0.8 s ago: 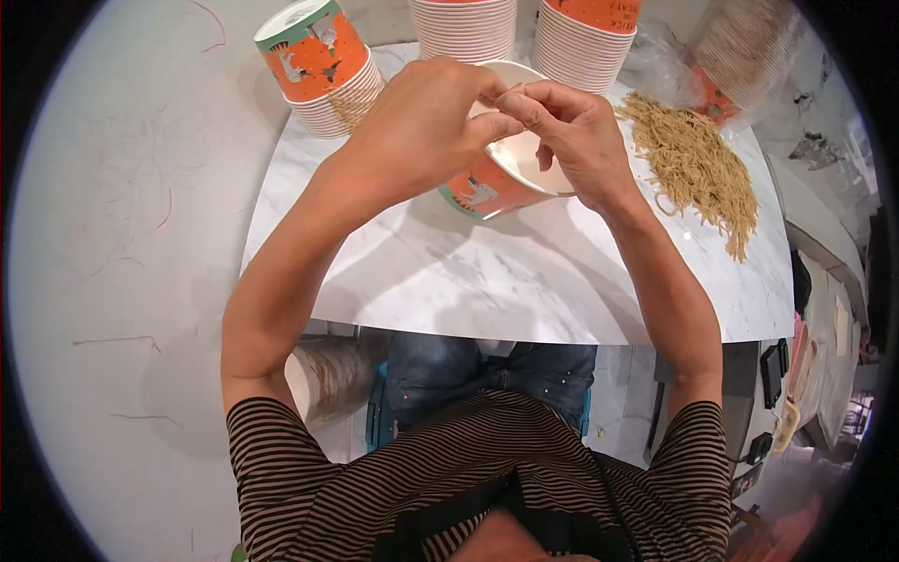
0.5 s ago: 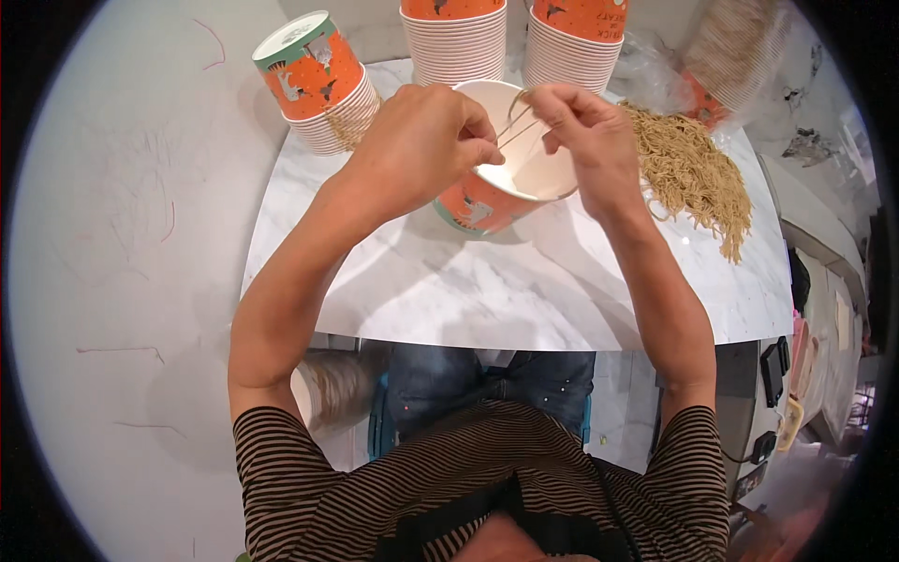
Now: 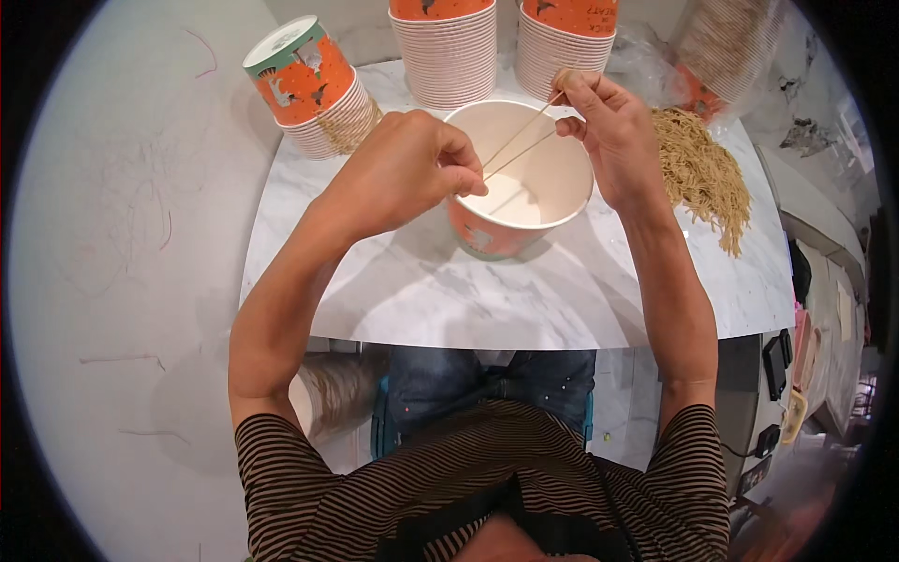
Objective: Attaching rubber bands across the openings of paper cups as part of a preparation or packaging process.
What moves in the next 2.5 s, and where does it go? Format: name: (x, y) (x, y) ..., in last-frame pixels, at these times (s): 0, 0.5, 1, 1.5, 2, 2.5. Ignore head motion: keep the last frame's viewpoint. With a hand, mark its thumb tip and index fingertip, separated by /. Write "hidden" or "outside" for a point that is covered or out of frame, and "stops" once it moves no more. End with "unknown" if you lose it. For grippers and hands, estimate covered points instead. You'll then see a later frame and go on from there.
orange printed paper bucket: (517, 180) (512, 187) (527, 203) (510, 205) (509, 211) (523, 227)
tan twine string: (523, 138) (520, 147) (528, 175) (514, 176) (505, 211) (497, 220)
left hand: (473, 183)/(464, 180) (472, 199)/(464, 198) (490, 183)/(487, 190) (488, 136)/(499, 123) (491, 102)/(501, 112) (488, 153)/(482, 162)
right hand: (572, 75)/(554, 85) (576, 73)/(554, 83) (549, 79)/(533, 95) (540, 79)/(511, 89) (515, 140)/(494, 147) (546, 218)/(541, 203)

